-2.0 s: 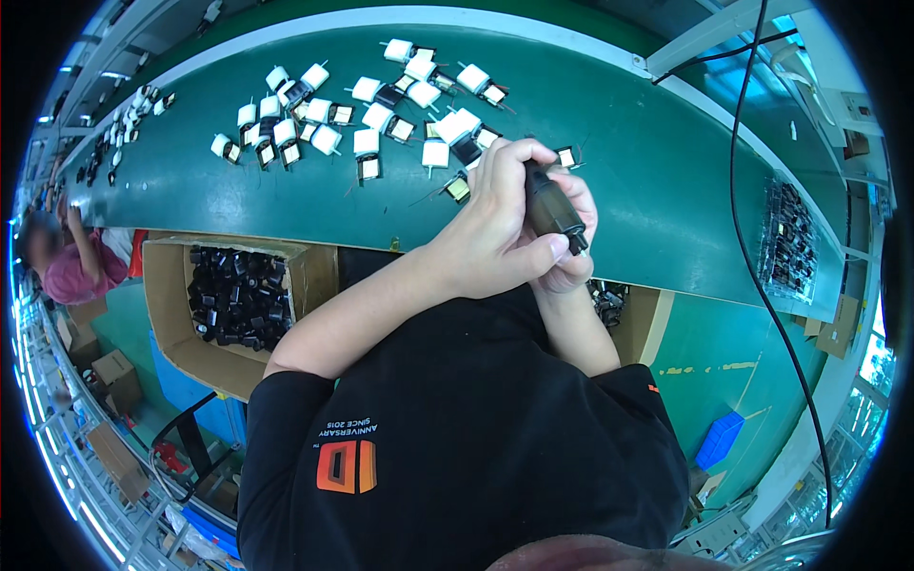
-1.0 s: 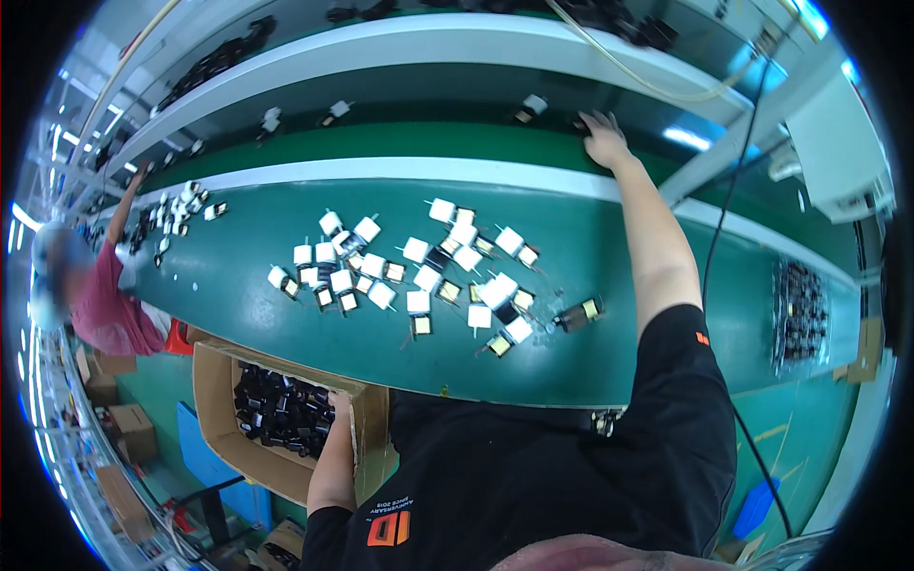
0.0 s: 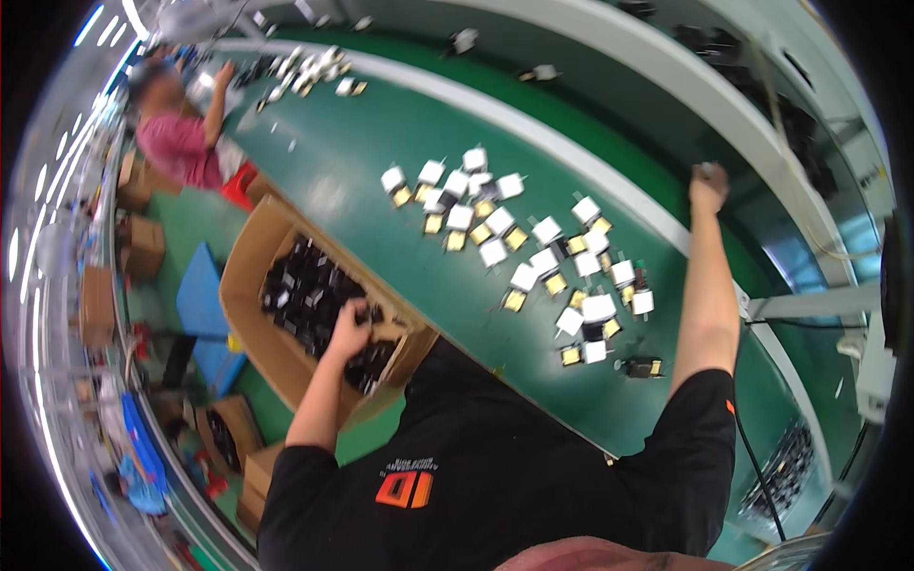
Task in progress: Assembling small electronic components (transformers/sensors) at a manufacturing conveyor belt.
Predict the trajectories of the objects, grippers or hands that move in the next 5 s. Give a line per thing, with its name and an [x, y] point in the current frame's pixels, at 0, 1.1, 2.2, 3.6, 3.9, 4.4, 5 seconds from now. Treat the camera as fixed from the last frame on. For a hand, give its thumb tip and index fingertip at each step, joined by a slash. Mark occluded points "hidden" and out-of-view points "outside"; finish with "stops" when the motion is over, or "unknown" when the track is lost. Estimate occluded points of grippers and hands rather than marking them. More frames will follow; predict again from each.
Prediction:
white-capped component with yellow battery: [707, 174] [662, 409] hidden hidden hidden hidden hidden
dark translucent plastic shell: [364, 313] [580, 361] [621, 396] [631, 398] [629, 398] [633, 405] [626, 381]
left hand: [366, 333]/[361, 314] [571, 375]/[602, 348] [611, 415]/[647, 378] [620, 420]/[656, 380] [617, 423]/[652, 382] [624, 426]/[657, 389] [611, 398]/[646, 366]
right hand: [678, 156]/[696, 155] [607, 391]/[622, 367] [633, 384]/[632, 356] [642, 375]/[630, 350] [643, 374]/[629, 346] [647, 382]/[638, 355] [653, 392]/[655, 337]

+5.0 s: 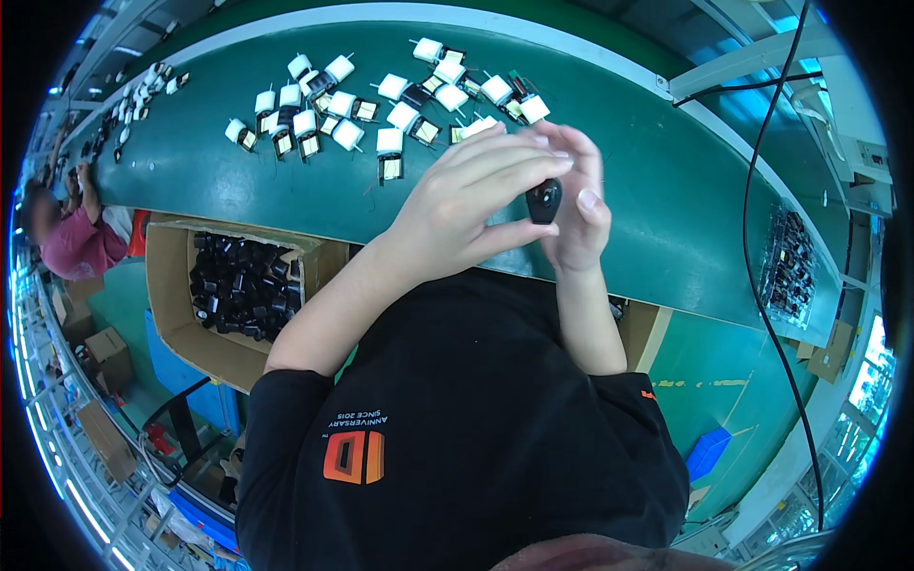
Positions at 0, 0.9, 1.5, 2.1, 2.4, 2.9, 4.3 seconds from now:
dark translucent plastic shell: [544, 200] [607, 295] hidden hidden hidden hidden hidden
white-capped component with yellow battery: hidden hidden outside outside [556, 87] [530, 175] hidden
dark translucent plastic shell: hidden hidden hidden [231, 286] [230, 226] [383, 159] [569, 223]
left hand: [536, 230]/[559, 171] [454, 268]/[430, 149] [303, 247]/[283, 237] [205, 277]/[233, 265] [197, 239]/[208, 211] [335, 147]/[383, 124] [566, 245]/[589, 183]
right hand: [589, 204]/[566, 141] [606, 320]/[602, 265] [561, 2]/[564, 23] outside [588, 99]/[557, 64] [538, 193]/[539, 147] [576, 191]/[559, 177]

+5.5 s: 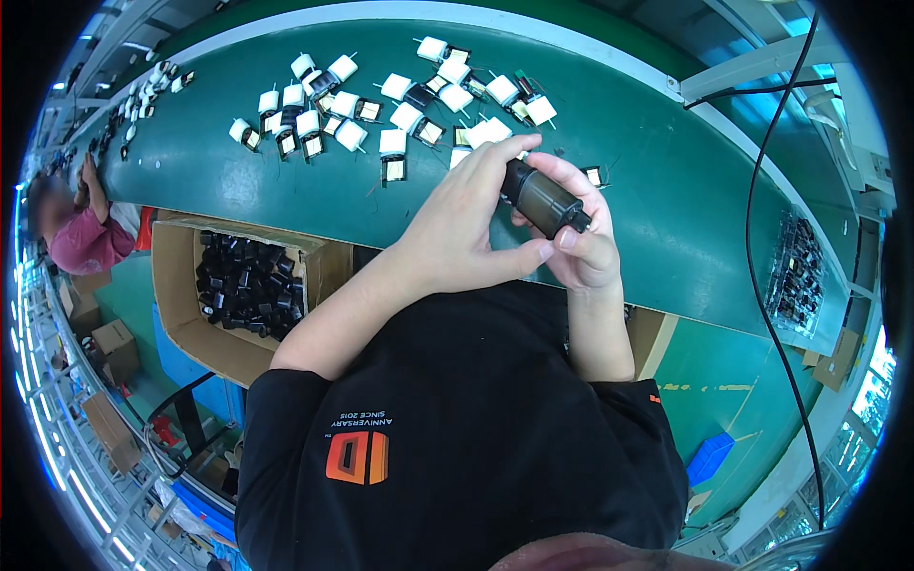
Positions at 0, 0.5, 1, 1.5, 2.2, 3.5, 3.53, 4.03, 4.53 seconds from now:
dark translucent plastic shell: [548, 203] [635, 333] hidden hidden hidden hidden hidden hidden hidden
white-capped component with yellow battery: outside outside outside outside [588, 178] hidden hidden hidden hidden
dark translucent plastic shell: hidden hidden hidden hidden [354, 202] [556, 232] [563, 233] [574, 240] [580, 242]
left hand: [532, 243]/[534, 140] [295, 228]/[271, 184] [315, 253]/[306, 248] [312, 261]/[310, 261] [349, 232]/[354, 169] [547, 255]/[569, 182] [560, 254]/[581, 188] [576, 266]/[600, 208] [577, 267]/[605, 209]
right hand: [564, 236]/[529, 160] [633, 362]/[624, 315] [571, 13]/[584, 1] outside [618, 213]/[610, 164] [571, 211]/[559, 183] [569, 211]/[556, 185] [580, 210]/[563, 187] [589, 210]/[572, 193]

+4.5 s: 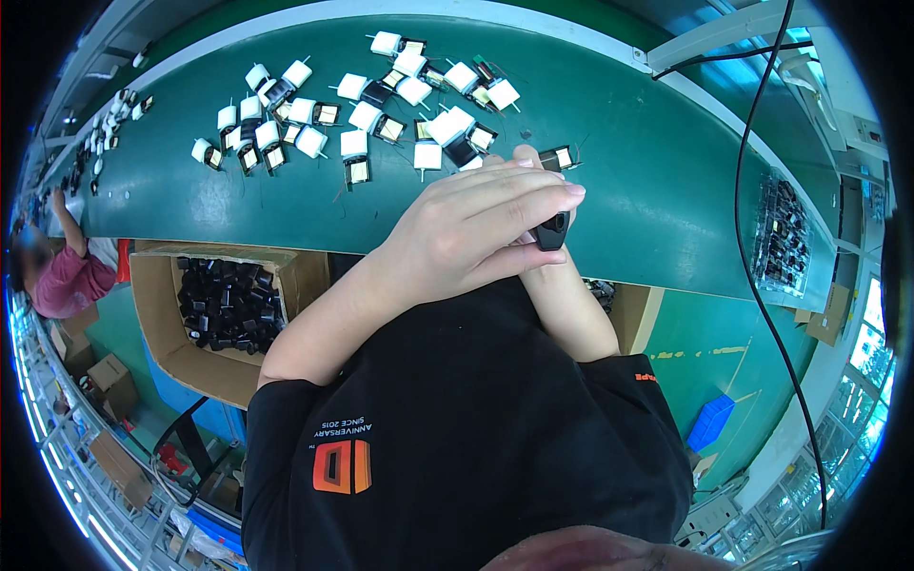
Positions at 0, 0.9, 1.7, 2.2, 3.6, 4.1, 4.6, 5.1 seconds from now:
dark translucent plastic shell: [551, 230] [540, 205] hidden hidden hidden hidden hidden hidden
white-capped component with yellow battery: outside outside outside [671, 4] [476, 178] [532, 193] [521, 205] [523, 199]
dark translucent plastic shell: hidden hidden hidden hidden [438, 204] [430, 191] [460, 202] [469, 199]
left hand: [550, 257]/[573, 196] [530, 241]/[503, 93] [205, 274]/[207, 269] [329, 244]/[322, 229] [454, 236]/[471, 187] [430, 220]/[454, 175] [453, 226]/[481, 180] [470, 219]/[493, 172]
right hand: [559, 195]/[539, 180] [552, 247]/[524, 151] [632, 317]/[638, 301] [652, 0]/outside [509, 203]/[491, 193] [524, 204]/[532, 162] [517, 219]/[513, 188] [506, 213]/[507, 182]

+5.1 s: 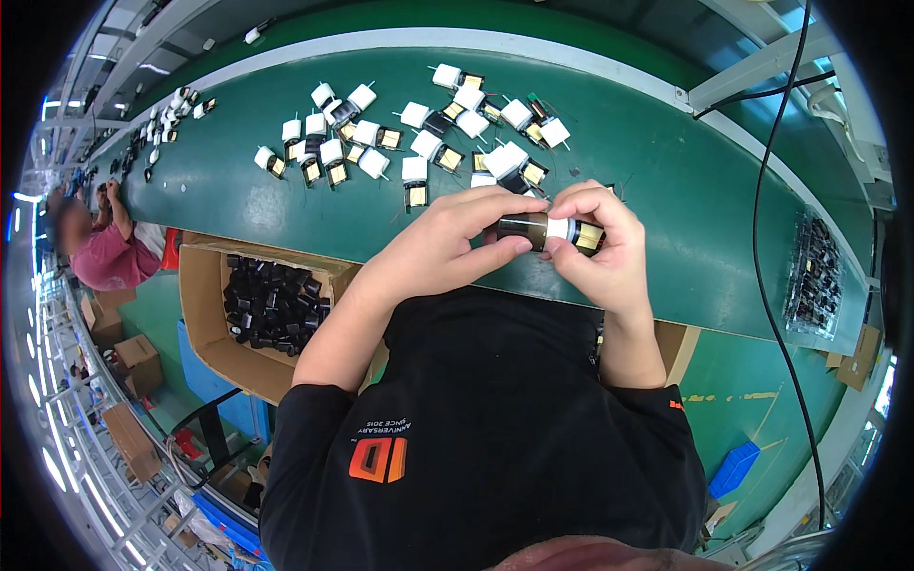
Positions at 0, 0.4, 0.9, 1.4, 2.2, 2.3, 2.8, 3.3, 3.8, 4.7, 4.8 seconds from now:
dark translucent plastic shell: [521, 230] [545, 230] [591, 259] [592, 261] [583, 255] [581, 254] [568, 235] [585, 235] hidden hidden hidden
dark translucent plastic shell: hidden hidden hidden hidden hidden hidden hidden hidden hidden [312, 301] [278, 310]
left hand: [521, 248]/[544, 206] [547, 266]/[563, 191] [584, 288]/[610, 222] [592, 291]/[617, 221] [583, 285]/[611, 220] [579, 284]/[609, 218] [563, 265]/[576, 185] [587, 278]/[571, 166] [286, 284]/[282, 278] [322, 303]/[314, 298] [289, 301]/[283, 298]
right hand: [553, 245]/[556, 217] [579, 229]/[570, 200] [599, 235]/[592, 215] [611, 234]/[594, 219] [599, 231]/[584, 213] [606, 231]/[584, 208] [567, 267]/[566, 186] [591, 279]/[584, 205] [680, 241]/[676, 227] [565, 83]/[565, 85] [552, 17]/[565, 31]

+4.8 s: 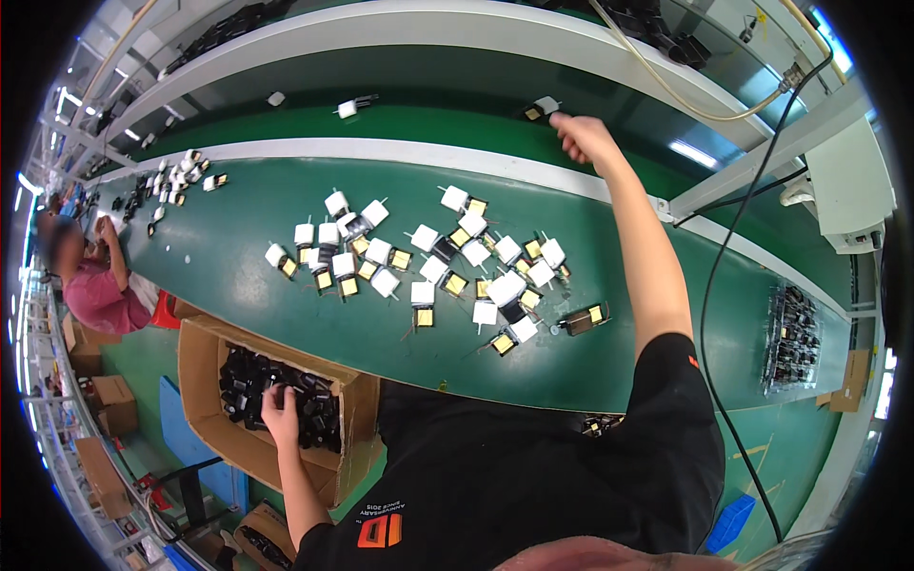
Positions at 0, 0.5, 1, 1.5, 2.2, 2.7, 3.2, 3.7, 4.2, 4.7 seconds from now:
white-capped component with yellow battery: [543, 108] [548, 111] [509, 403] [544, 412] [551, 395] [562, 393] hidden hidden hidden hidden
dark translucent plastic shell: [278, 397] [307, 336] [451, 349] [500, 359] [514, 354] [526, 359] [574, 376] [574, 372] [575, 371] [560, 360]
left hand: [290, 390]/[283, 386] [278, 334]/[282, 306] [469, 368]/[456, 330] [503, 381]/[523, 336] [516, 374]/[530, 339] [533, 381]/[542, 338] [566, 399]/[583, 355] [572, 395]/[582, 353] [565, 393]/[582, 352] [556, 379]/[574, 338]
right hand: [553, 136]/[562, 148] [557, 108]/[565, 102] [588, 335]/[567, 309] [561, 384]/[575, 349] [546, 361]/[553, 339] [551, 357]/[554, 336] [577, 343]/[564, 316] [582, 343]/[560, 317] [584, 343]/[559, 317] [587, 373]/[575, 309]

